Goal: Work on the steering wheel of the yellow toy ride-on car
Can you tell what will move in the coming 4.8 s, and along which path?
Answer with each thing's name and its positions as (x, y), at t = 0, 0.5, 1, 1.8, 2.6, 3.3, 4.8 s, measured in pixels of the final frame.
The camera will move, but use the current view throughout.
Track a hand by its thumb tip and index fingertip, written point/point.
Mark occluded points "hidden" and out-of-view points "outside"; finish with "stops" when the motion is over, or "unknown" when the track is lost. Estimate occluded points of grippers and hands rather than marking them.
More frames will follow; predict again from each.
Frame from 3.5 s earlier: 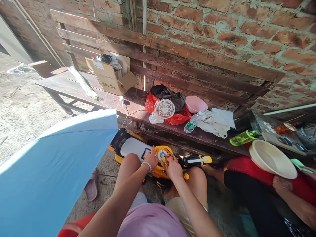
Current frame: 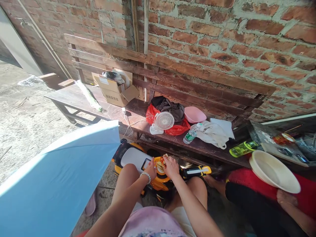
yellow and red patterned cloth: (162, 163) (167, 172) (177, 175) (194, 175) (195, 175) (189, 178) (183, 176)
right hand: (166, 166)/(164, 157) (169, 177)/(170, 167) (179, 180)/(177, 169) (199, 169)/(198, 167) (198, 170)/(196, 168) (188, 170)/(186, 170) (180, 167)/(176, 167)

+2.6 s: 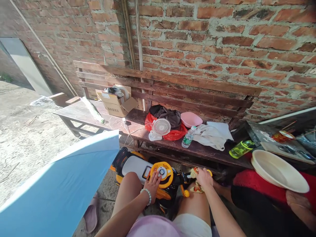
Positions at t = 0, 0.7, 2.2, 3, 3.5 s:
yellow and red patterned cloth: (196, 179) (190, 183) (183, 180) (183, 177) (186, 177)
left hand: (156, 197)/(160, 176) (158, 190)/(161, 175) (159, 188)/(161, 174) (157, 194)/(160, 175) (154, 197)/(160, 175)
right hand: (198, 174)/(197, 172) (188, 175)/(186, 175) (179, 171)/(176, 172) (186, 181)/(182, 175) (188, 172)/(187, 172)

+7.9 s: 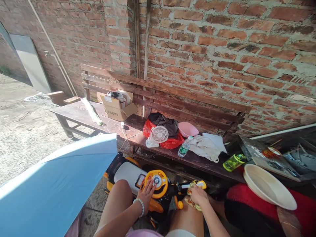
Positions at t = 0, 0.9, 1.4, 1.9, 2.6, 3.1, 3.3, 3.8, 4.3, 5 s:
yellow and red patterned cloth: (193, 196) (186, 189) (173, 184) (161, 180) (145, 189) (167, 179) (166, 170) (149, 185) (163, 180) (157, 194)
left hand: (149, 208)/(155, 184) (152, 207)/(155, 184) (149, 210)/(155, 185) (150, 204)/(155, 185) (150, 211)/(154, 195) (147, 209)/(155, 192) (149, 212)/(155, 192) (140, 209)/(148, 198) (143, 201)/(146, 184) (145, 204)/(151, 183)
right hand: (191, 196)/(191, 194) (190, 192)/(184, 182) unknown

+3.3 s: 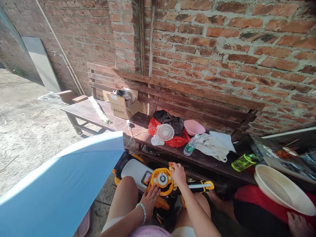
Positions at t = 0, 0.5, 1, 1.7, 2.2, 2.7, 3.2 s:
yellow and red patterned cloth: (172, 168) (154, 182) (169, 178) (163, 191) (164, 189) (165, 172) (157, 179)
left hand: (155, 209)/(161, 190) (146, 205)/(154, 195) (149, 198)/(152, 181) (151, 201)/(157, 180) (152, 205)/(156, 181) (156, 209)/(159, 185) (155, 211)/(159, 187)
right hand: (174, 172)/(172, 165) (154, 189)/(149, 185) (172, 181)/(166, 174) (164, 195)/(159, 189) (168, 198)/(161, 190) (166, 172)/(164, 169) (161, 176)/(157, 172)

